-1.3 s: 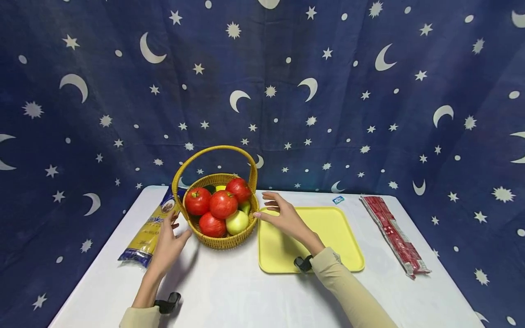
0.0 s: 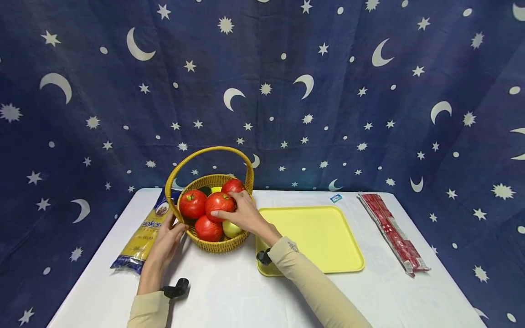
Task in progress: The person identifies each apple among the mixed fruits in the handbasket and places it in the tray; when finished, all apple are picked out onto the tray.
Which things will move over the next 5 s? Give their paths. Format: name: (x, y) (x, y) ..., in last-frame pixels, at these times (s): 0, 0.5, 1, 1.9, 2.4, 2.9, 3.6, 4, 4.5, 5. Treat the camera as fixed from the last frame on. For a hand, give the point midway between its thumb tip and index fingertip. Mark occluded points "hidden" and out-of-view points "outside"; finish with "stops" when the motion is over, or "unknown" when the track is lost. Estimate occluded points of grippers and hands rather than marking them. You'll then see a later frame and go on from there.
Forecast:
red apple: (219, 207) (220, 208) (232, 211) (271, 214) (272, 217) stops
right hand: (222, 203) (222, 206) (231, 210) (271, 215) (274, 218) (271, 219) (271, 215) (263, 204) (245, 200) (236, 197)

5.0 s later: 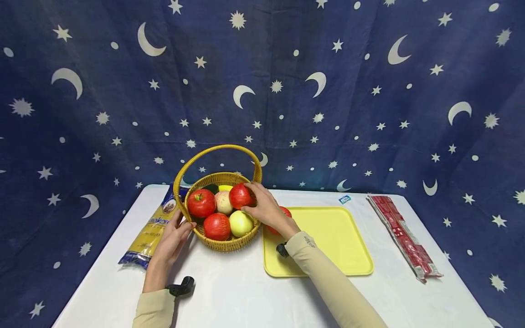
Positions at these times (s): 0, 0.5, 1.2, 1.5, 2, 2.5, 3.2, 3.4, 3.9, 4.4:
red apple: (242, 197) (242, 197) (242, 197) (244, 197) (244, 197) (249, 195) (276, 200) (280, 201) (297, 203) (308, 212)
right hand: (244, 196) (244, 196) (243, 197) (245, 195) (245, 196) (249, 195) (274, 197) (279, 197) (299, 198) (311, 208)

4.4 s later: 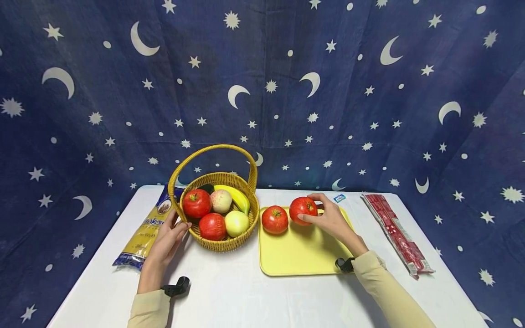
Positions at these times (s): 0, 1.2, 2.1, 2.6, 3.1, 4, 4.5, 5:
right hand: (306, 207) (301, 212) (282, 203) (254, 207) (230, 215) (212, 227) stops

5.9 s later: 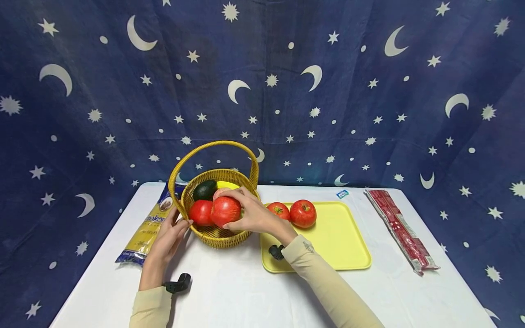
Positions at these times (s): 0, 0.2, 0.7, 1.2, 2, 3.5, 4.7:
red apple: (226, 211) (232, 210) (252, 215) (271, 226) (284, 242) (281, 240) (281, 240)
right hand: (222, 213) (229, 208) (250, 215) (268, 226) (281, 244) (278, 234) (219, 217)

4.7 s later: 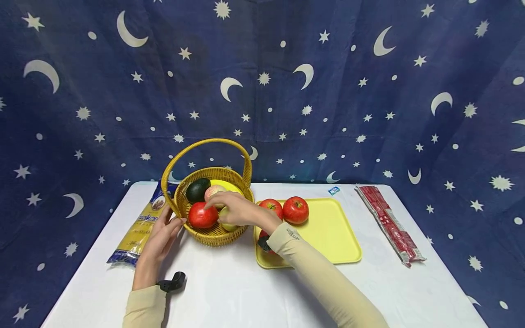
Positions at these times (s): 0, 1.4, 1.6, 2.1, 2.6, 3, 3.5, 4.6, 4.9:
red apple: (203, 216) (204, 217) (204, 218) (202, 217) (205, 215) (212, 211) (226, 212) (292, 222) (303, 227)
right hand: (213, 215) (200, 217) (201, 219) (200, 218) (204, 214) (211, 210) (228, 213) (297, 223) (308, 228)

